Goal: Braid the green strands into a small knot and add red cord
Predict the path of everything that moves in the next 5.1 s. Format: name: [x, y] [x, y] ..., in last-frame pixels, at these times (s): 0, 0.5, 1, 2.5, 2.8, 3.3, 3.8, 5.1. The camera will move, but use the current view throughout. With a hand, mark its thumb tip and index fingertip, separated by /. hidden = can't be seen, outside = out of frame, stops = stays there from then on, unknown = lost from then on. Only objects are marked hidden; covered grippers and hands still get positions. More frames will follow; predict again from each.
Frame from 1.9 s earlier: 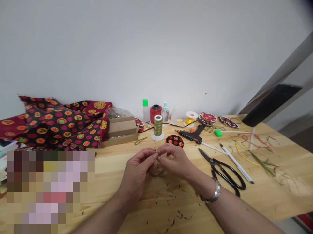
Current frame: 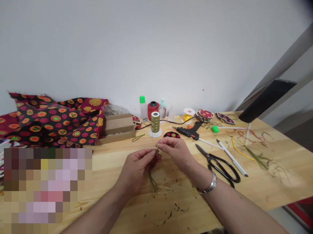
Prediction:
bundle of olive-green strands: [150, 170] [150, 170] [149, 167] [152, 166] [152, 167] [153, 167] [154, 166] [155, 152]
left hand: [156, 153]/[159, 151] [157, 153]/[159, 154] [155, 151]/[157, 153] [154, 151]/[154, 150] [155, 152]/[156, 151] [153, 150]/[153, 152] [152, 149]/[152, 151] [152, 148]/[153, 148]
right hand: [157, 145]/[159, 148] [157, 146]/[158, 148] [155, 150]/[156, 150] [157, 149]/[156, 149] [157, 149]/[156, 150] [158, 148]/[156, 150] [156, 151]/[155, 154] [156, 148]/[156, 150]

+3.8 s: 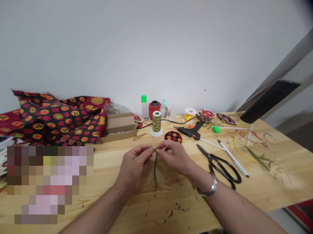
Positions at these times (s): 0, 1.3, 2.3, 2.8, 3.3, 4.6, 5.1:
bundle of olive-green strands: [155, 165] [157, 151] [156, 155] stops
right hand: [158, 150]/[156, 153] [158, 147]/[157, 149] stops

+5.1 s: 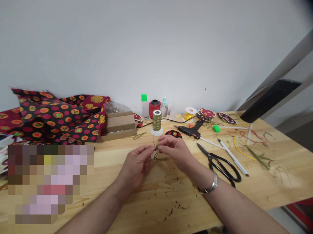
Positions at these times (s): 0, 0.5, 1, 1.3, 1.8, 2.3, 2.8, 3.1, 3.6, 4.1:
bundle of olive-green strands: [156, 152] [154, 152] [146, 151] [147, 153] [160, 157] stops
left hand: [155, 147]/[155, 151] [152, 145]/[152, 147] [146, 141]/[145, 141] [147, 141]/[146, 142] [160, 151]/[162, 152] [159, 150]/[161, 152] stops
right hand: [158, 148]/[159, 148] [157, 151]/[155, 152] [156, 170]/[148, 176] [172, 215]/[176, 231] [158, 146]/[158, 150] [160, 144]/[161, 148] [159, 144]/[160, 149] stops

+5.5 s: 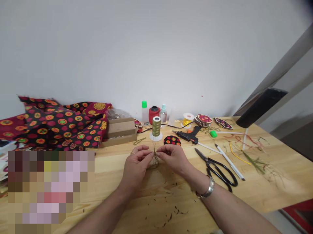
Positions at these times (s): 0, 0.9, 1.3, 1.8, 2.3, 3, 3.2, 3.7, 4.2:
bundle of olive-green strands: [156, 158] [155, 158] [156, 157] [155, 158] [155, 158] [151, 164] [151, 168] stops
left hand: [154, 153]/[155, 154] [154, 153]/[156, 155] [154, 152]/[154, 153] [154, 152]/[155, 153] [153, 152]/[154, 152] [149, 149]/[148, 151] [149, 148]/[147, 149] [155, 152]/[154, 154] [155, 154]/[156, 151]
right hand: [157, 154]/[155, 154] [156, 153]/[156, 155] [156, 154]/[156, 156] [157, 152]/[154, 153] [157, 155]/[155, 159] [159, 175]/[156, 177] [170, 216]/[170, 224] [157, 153]/[156, 155] [157, 154]/[156, 157]

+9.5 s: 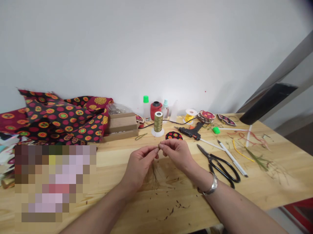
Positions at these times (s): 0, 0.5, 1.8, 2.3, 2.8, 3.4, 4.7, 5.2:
bundle of olive-green strands: [154, 164] [159, 153] [159, 150] [159, 144] [161, 151] [160, 148] [166, 140] [162, 152]
left hand: [159, 149]/[162, 151] [162, 151]/[164, 155] [159, 151]/[158, 160] [151, 146]/[153, 149] [161, 154]/[161, 139] [158, 150]/[159, 157] [152, 146]/[150, 138] [159, 151]/[162, 153]
right hand: [160, 146]/[159, 149] [169, 136]/[170, 142] [164, 145]/[160, 148] [172, 141]/[170, 144] [166, 147]/[163, 130] [164, 145]/[163, 145] [181, 127]/[179, 129] [163, 145]/[163, 149]

